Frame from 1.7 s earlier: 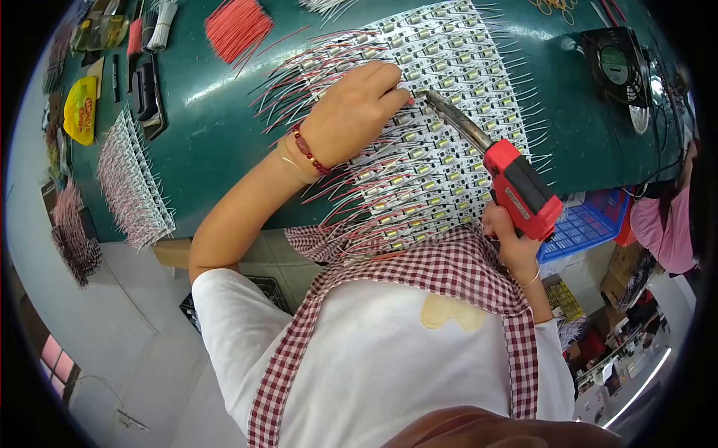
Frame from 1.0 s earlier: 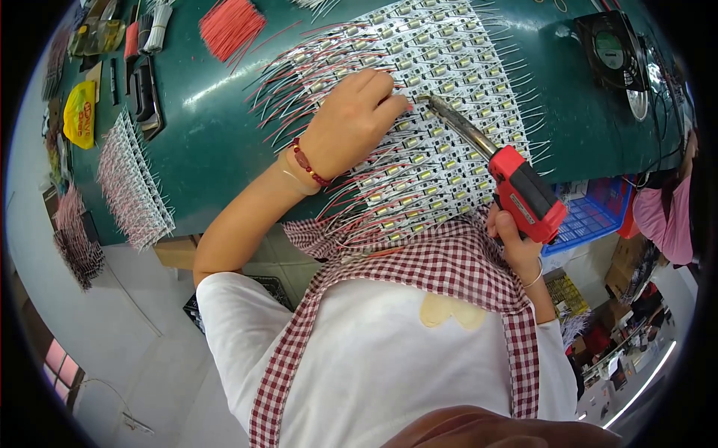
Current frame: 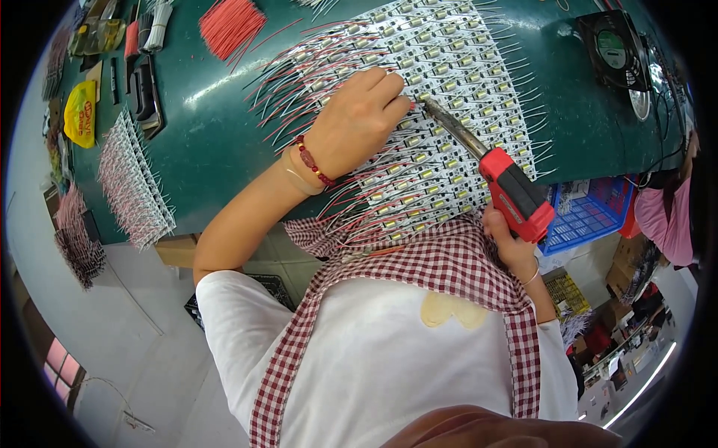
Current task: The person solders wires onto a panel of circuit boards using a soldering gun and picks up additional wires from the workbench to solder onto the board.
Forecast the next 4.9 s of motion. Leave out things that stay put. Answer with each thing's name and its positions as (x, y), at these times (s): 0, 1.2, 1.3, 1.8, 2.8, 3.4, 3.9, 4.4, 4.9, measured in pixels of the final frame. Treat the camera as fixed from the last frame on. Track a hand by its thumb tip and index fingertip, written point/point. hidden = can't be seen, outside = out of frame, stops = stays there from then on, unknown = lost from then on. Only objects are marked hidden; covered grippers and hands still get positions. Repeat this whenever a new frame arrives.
red and black soldering gun: (503, 177) (525, 187) (521, 190) (504, 192) (509, 196) (522, 199) (515, 207) (505, 207) (509, 210)
small bunch of red wires: hidden (418, 118) (421, 123) hidden hidden (416, 114) (423, 136) hidden hidden
left hand: (395, 115)/(402, 106) (394, 114)/(406, 110) (397, 124)/(413, 119) (400, 127)/(415, 120) (399, 131)/(413, 121) (395, 114)/(406, 109) (401, 139)/(415, 132) stops
right hand: (483, 218)/(485, 203) (508, 223)/(506, 194) (504, 226)/(499, 207) (483, 227)/(485, 218) (483, 231)/(486, 216) (492, 232)/(493, 216) (491, 239)/(494, 224) stops

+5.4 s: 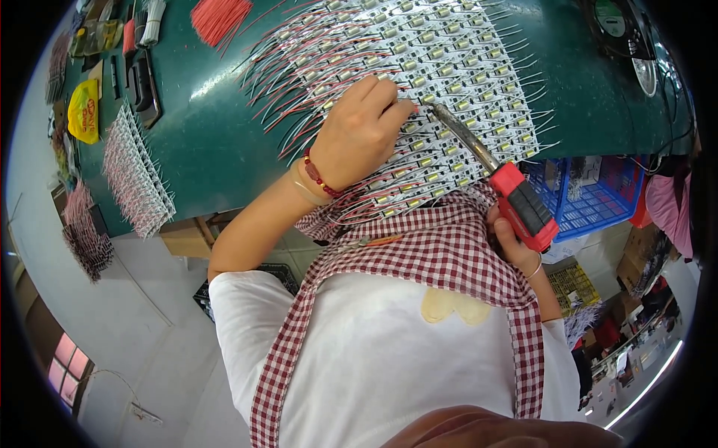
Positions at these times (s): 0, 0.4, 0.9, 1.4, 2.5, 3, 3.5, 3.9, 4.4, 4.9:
red and black soldering gun: (512, 189) (511, 189) (509, 189) (516, 190) (527, 188) (517, 202) (517, 202) (518, 206) (515, 213) (514, 212)
left hand: (395, 115)/(410, 107) (397, 114)/(412, 108) (396, 116)/(413, 107) (396, 116)/(412, 107) (397, 125)/(406, 118) (399, 138)/(414, 127) (404, 131)/(416, 124) (402, 129)/(417, 125) (410, 143)/(425, 138) (409, 144)/(424, 137)
right hand: (488, 222)/(489, 209) (488, 221)/(491, 206) (485, 222)/(488, 207) (491, 223)/(492, 207) (500, 222)/(498, 210) (495, 233)/(496, 224) (495, 232)/(496, 222) (496, 235)/(497, 227) stops

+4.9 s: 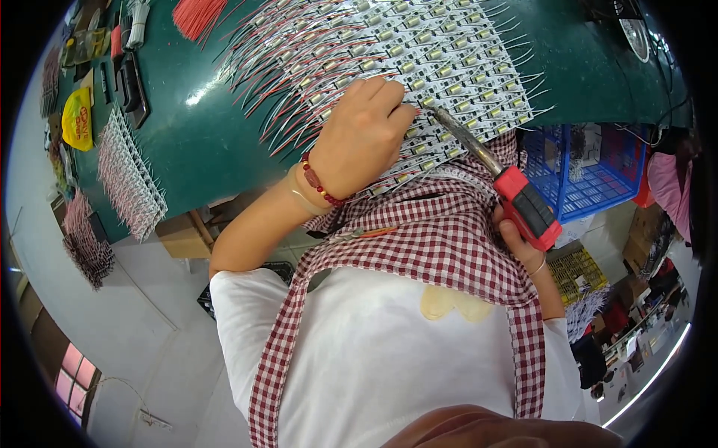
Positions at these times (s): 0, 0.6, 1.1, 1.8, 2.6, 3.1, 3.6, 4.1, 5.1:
red and black soldering gun: (516, 192) (520, 190) (520, 201) (521, 202) (520, 212) (513, 205) (517, 207) (519, 214) (517, 208)
left hand: (398, 123)/(413, 114) (394, 122)/(409, 113) (399, 135)/(415, 125) (402, 138)/(406, 131) (403, 144)/(420, 135) (406, 144)/(422, 132) (406, 141)/(417, 130) (408, 148)/(424, 140) (412, 151)/(427, 139)
right hand: (495, 222)/(498, 210) (497, 221)/(498, 215) (500, 230)/(501, 223) (499, 230)/(500, 223) (502, 237)/(503, 231) (495, 232)/(497, 222) (498, 234)/(500, 226) (500, 241)/(504, 231) (496, 232)/(499, 226)

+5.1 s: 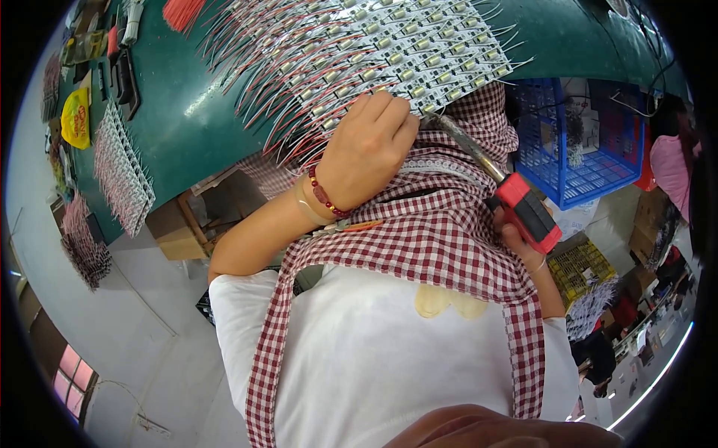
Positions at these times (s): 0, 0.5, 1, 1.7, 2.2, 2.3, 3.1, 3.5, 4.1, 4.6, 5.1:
red and black soldering gun: (518, 197) (513, 195) (535, 190) (585, 48) (553, 36) (553, 35) (558, 38) (559, 38) (562, 41) (567, 43) (570, 39)
left hand: (400, 134)/(415, 120) (399, 132)/(414, 118) (398, 134)/(413, 119) (326, 113)/(343, 91) outside outside outside outside outside outside outside
right hand: (496, 223)/(500, 217) (496, 223)/(499, 214) (507, 221)/(505, 213) (579, 78)/(561, 42) (539, 59)/(526, 36) (540, 60)/(527, 36) (543, 65)/(532, 40) (544, 66)/(532, 40) (547, 68)/(536, 42) (550, 70)/(540, 43) (553, 66)/(542, 41)

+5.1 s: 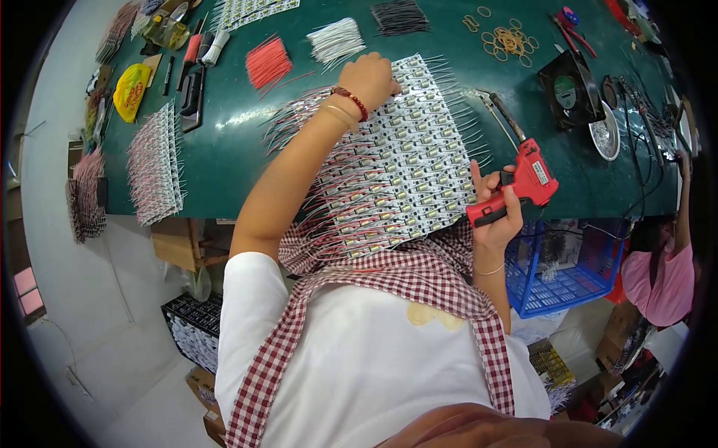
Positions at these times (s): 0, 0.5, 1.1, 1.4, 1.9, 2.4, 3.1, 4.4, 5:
left hand: (392, 86)/(383, 80) (350, 95)/(340, 98) (401, 87)/(387, 86) (394, 88)/(386, 82) (360, 95)/(352, 98) (407, 98)/(399, 97) (390, 104)/(379, 99) (393, 132)/(383, 131) (421, 146)/(411, 143)

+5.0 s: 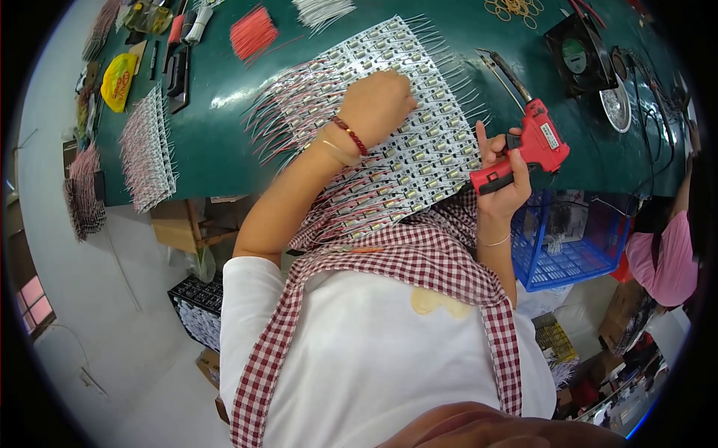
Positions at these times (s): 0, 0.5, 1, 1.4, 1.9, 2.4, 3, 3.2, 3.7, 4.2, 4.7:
left hand: (412, 104)/(402, 101) (391, 114)/(379, 112) (371, 135)/(362, 140) (422, 127)/(414, 121) (420, 126)/(412, 122) (413, 125)/(409, 125) (372, 135)/(368, 138) (346, 149)/(341, 151) (400, 188)/(390, 138) (426, 132)/(420, 125) (424, 132)/(415, 128)

